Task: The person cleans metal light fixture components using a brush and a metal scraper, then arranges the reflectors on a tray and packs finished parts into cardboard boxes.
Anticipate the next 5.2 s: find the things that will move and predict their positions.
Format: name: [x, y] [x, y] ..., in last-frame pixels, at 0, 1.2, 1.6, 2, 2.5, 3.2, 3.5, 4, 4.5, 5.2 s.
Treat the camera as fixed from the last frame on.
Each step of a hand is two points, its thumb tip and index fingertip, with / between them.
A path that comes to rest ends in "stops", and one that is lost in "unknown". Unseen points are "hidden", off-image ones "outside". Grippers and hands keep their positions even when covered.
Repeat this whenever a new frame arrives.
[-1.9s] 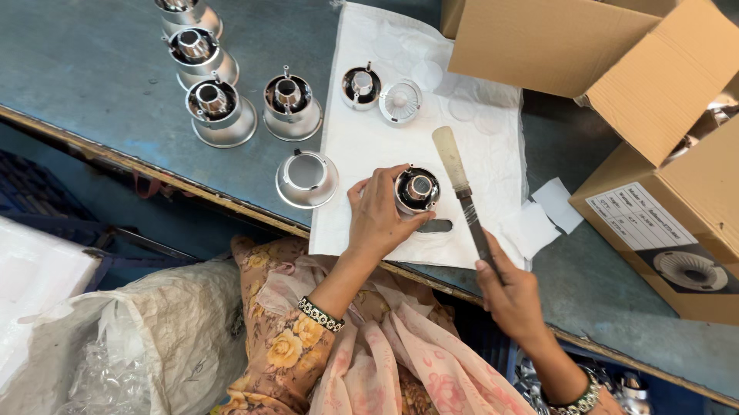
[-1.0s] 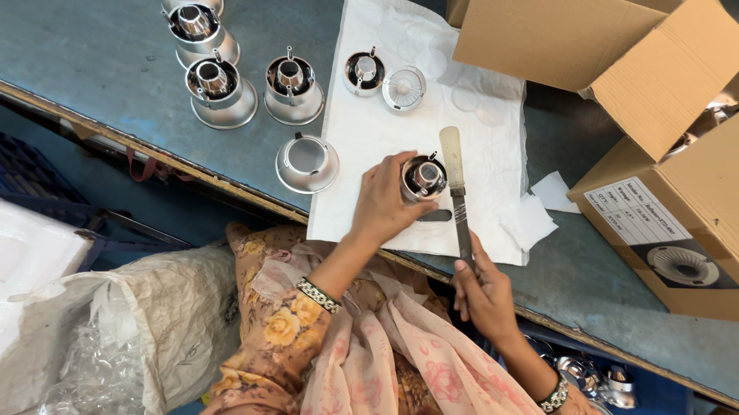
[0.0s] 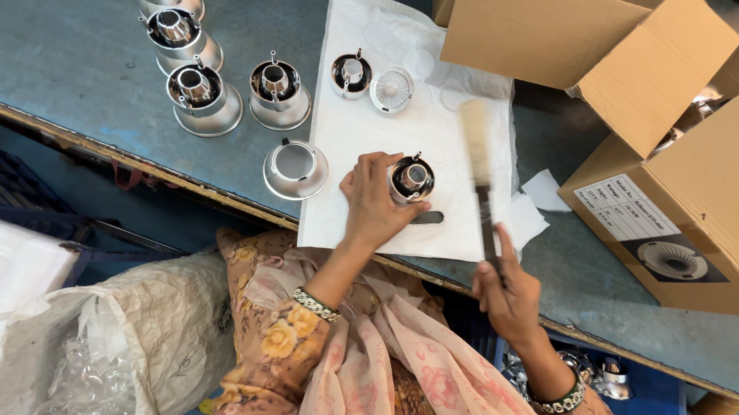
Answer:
metal file with cream handle: [483, 190] [468, 183] [444, 204] [451, 203] [499, 169] [479, 169] [478, 167] [480, 168] [480, 174] [476, 164]
assembled chrome reflector: [278, 95] [278, 95] [278, 95] [278, 95] [278, 95] [278, 95] [278, 95] [291, 48] outside outside
left hand: [433, 208]/[397, 154] [416, 214]/[387, 144] [431, 216]/[384, 149] [432, 218]/[388, 159] [428, 225]/[392, 155] [431, 222]/[404, 154] [351, 120]/[314, 57] [293, 68]/[292, 17] outside [425, 212]/[431, 151]
right hand: [484, 264]/[498, 226] [494, 247]/[496, 212] [467, 267]/[468, 226] [473, 264]/[474, 228] [484, 225]/[486, 201] [465, 226]/[475, 198] [465, 224]/[475, 197] [465, 224]/[477, 199] [464, 231]/[479, 206] [460, 222]/[475, 195]

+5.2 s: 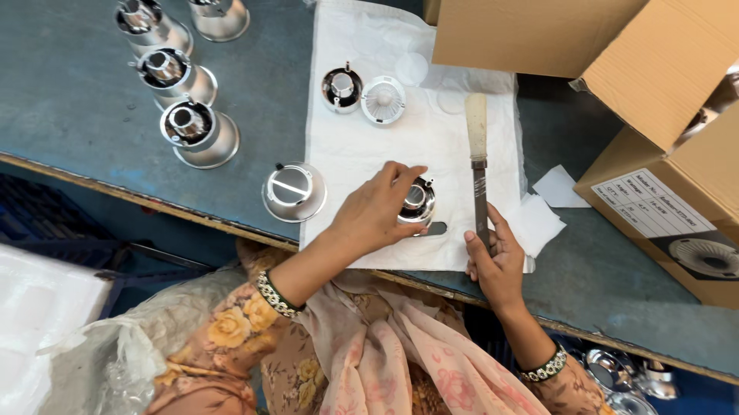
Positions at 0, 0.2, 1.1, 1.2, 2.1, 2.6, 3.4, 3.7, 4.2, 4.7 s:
metal file with cream handle: [479, 171] [482, 170] [485, 167] [485, 169] [481, 172] [477, 165] [433, 165] [422, 153] [427, 190] [414, 147]
assembled chrome reflector: [415, 201] [395, 164] [234, 73] stops
silver cone housing: [293, 191] [293, 191] [293, 191] [293, 191] [373, 211] [368, 232] stops
chrome reflector insert: [382, 101] [382, 101] [382, 101] [382, 101] [382, 101] [371, 118] [349, 150] [337, 197] [329, 210] [329, 217]
left hand: [426, 233]/[425, 168] [411, 190]/[403, 130] [303, 137]/[287, 79] [307, 182]/[291, 119] [392, 202]/[355, 132] [410, 101]/[384, 61] [351, 162]/[329, 134] [346, 211]/[319, 182] [337, 227]/[304, 194] [347, 234]/[304, 190]
right hand: [469, 235]/[483, 203] [470, 234]/[486, 203] [474, 232]/[489, 200] [474, 232]/[489, 200] [473, 235]/[484, 201] [468, 229]/[481, 197] [429, 233]/[433, 201] [417, 207]/[421, 179] [421, 262]/[429, 224] [417, 210]/[421, 178]

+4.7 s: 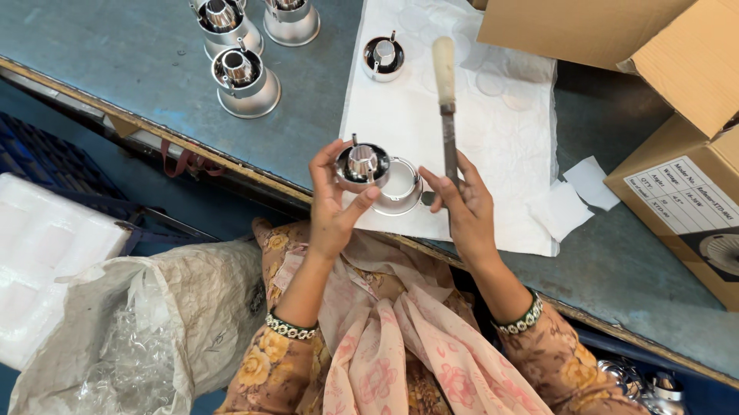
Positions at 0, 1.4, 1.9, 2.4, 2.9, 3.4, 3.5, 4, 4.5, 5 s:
metal file with cream handle: [448, 118] [470, 142] [472, 142] [489, 156] [466, 194] [459, 198] [461, 196] [530, 162] [501, 162] [498, 176]
silver cone housing: [396, 186] [407, 168] [408, 160] [404, 181] [402, 183] [403, 168] [403, 168] [407, 168] [410, 165] [409, 180]
chrome reflector insert: [363, 166] [407, 164] [409, 159] [408, 175] [405, 174] [409, 153] [409, 153] [413, 156] [415, 155] [413, 167]
left hand: [375, 189]/[338, 143] [422, 207]/[419, 154] [424, 207]/[419, 155] [436, 201]/[404, 147] [437, 201]/[403, 148] [433, 215]/[378, 165] [428, 223]/[379, 173] [434, 185]/[408, 129] [434, 188]/[400, 126] [422, 205]/[403, 134]
right hand: [443, 179]/[449, 151] [464, 205]/[473, 180] [468, 207]/[477, 181] [513, 239]/[517, 198] [482, 261]/[486, 220] [475, 268]/[476, 232] [482, 259]/[479, 226] [519, 247]/[539, 202] [516, 244]/[521, 202] [531, 226]/[531, 199]

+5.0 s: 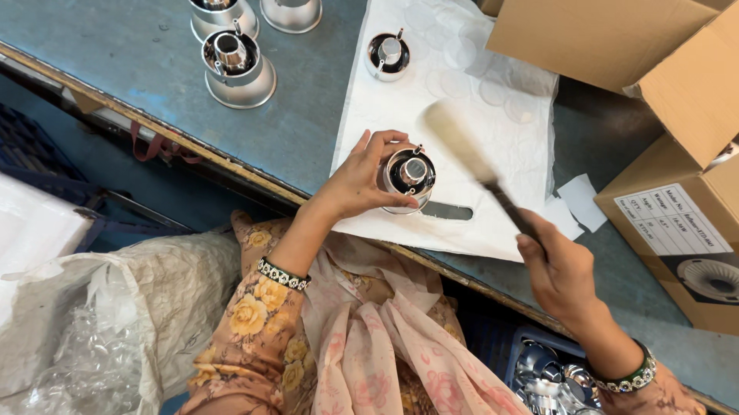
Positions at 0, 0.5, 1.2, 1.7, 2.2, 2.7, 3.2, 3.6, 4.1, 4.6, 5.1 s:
metal file with cream handle: [492, 187] [451, 186] [478, 133] [479, 136] [481, 135] [478, 134] [476, 134] [473, 151] stops
assembled chrome reflector: [291, 12] [291, 12] [291, 12] [291, 12] [291, 12] [291, 12] [291, 12] [291, 12] outside outside outside
silver cone housing: [405, 184] [401, 188] [320, 64] [312, 64] [312, 64] [312, 64] [312, 64] [312, 64] [314, 58] [320, 69] [627, 224]
chrome reflector insert: [410, 172] [407, 176] [317, 41] [311, 42] [311, 42] [311, 42] [311, 42] [311, 42] [315, 37] [325, 44] [696, 242]
assembled chrome reflector: [238, 68] [238, 68] [238, 68] [238, 68] [243, 65] [194, 6] outside [163, 50] [225, 300] [221, 301] [224, 259]
assembled chrome reflector: [223, 15] [223, 15] [223, 15] [223, 15] [230, 1] outside outside outside [197, 255] [193, 251] [131, 188]
left hand: [416, 211]/[402, 138] [414, 210]/[402, 144] [341, 58]/outside [234, 27]/outside [236, 51]/[244, 13] outside outside [102, 34]/outside [178, 293]/[160, 264] [178, 286]/[161, 259] [216, 272]/[202, 234]
right hand: [520, 238]/[522, 212] [486, 241]/[483, 209] [484, 188]/[480, 171] [484, 188]/[481, 172] [484, 188]/[482, 171] [483, 189]/[482, 174] [481, 188]/[481, 172] [478, 186]/[503, 154] [313, 22]/outside [325, 14]/outside outside

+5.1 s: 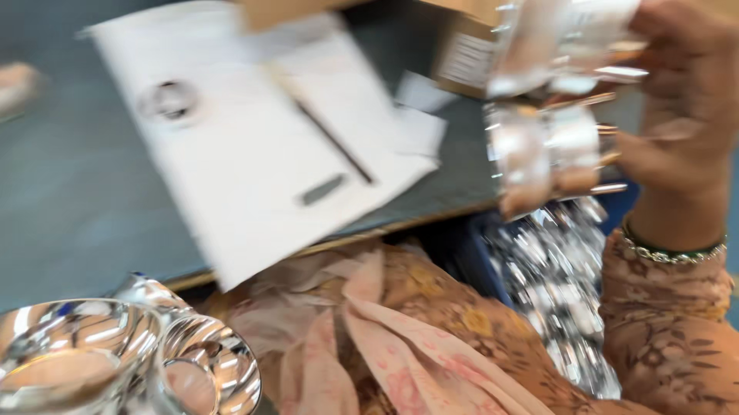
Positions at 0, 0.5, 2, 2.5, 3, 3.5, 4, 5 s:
assembled chrome reflector: [554, 46] [673, 282] hidden hidden hidden hidden hidden hidden
assembled chrome reflector: [14, 90] [14, 90] [14, 90] [14, 90] [95, 34] [108, 32] [297, 195] [304, 184]
silver cone housing: [525, 159] [639, 314] hidden hidden hidden hidden hidden hidden
chrome reflector insert: [580, 150] [662, 317] hidden hidden hidden hidden hidden hidden
assembled chrome reflector: [206, 367] [562, 384] hidden hidden hidden hidden hidden hidden
assembled chrome reflector: [75, 357] [582, 310] hidden hidden hidden hidden hidden hidden
left hand: [204, 382]/[172, 356] [494, 346]/[510, 319] [483, 330]/[486, 313] [313, 341]/[324, 312] [124, 36]/outside [121, 33]/outside [332, 226]/[260, 161] [276, 196]/[256, 181]
right hand: [587, 132]/[644, 15] [690, 313]/[689, 275] [615, 314]/[608, 309] [394, 255]/[393, 247] [386, 257]/[386, 251] [380, 254]/[381, 245] [376, 261]/[378, 255] [381, 260]/[379, 253]

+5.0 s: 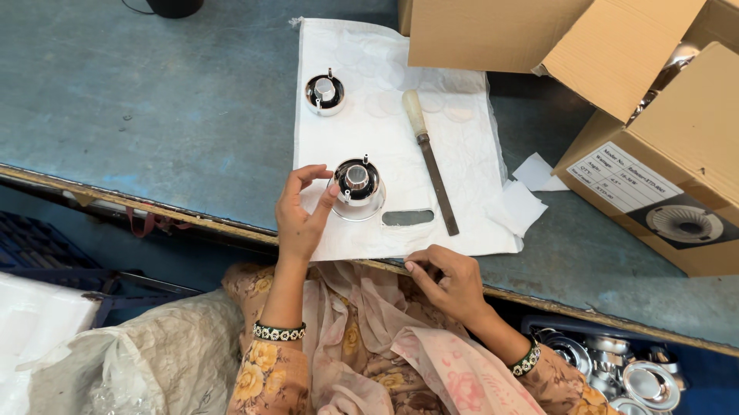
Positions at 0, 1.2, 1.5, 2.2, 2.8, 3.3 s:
cardboard box with product label: [654, 156] [654, 156] [711, 159] [689, 162] [639, 165] [631, 166]
left hand: [336, 184]/[321, 168] [336, 179]/[326, 170] [336, 178]/[326, 169] [330, 178]/[319, 169] [365, 191]/[328, 145] [389, 194]/[360, 154]
right hand: [411, 265]/[410, 258] outside outside [637, 218]/[682, 206] [615, 174]/[644, 147] [518, 245]/[527, 226]

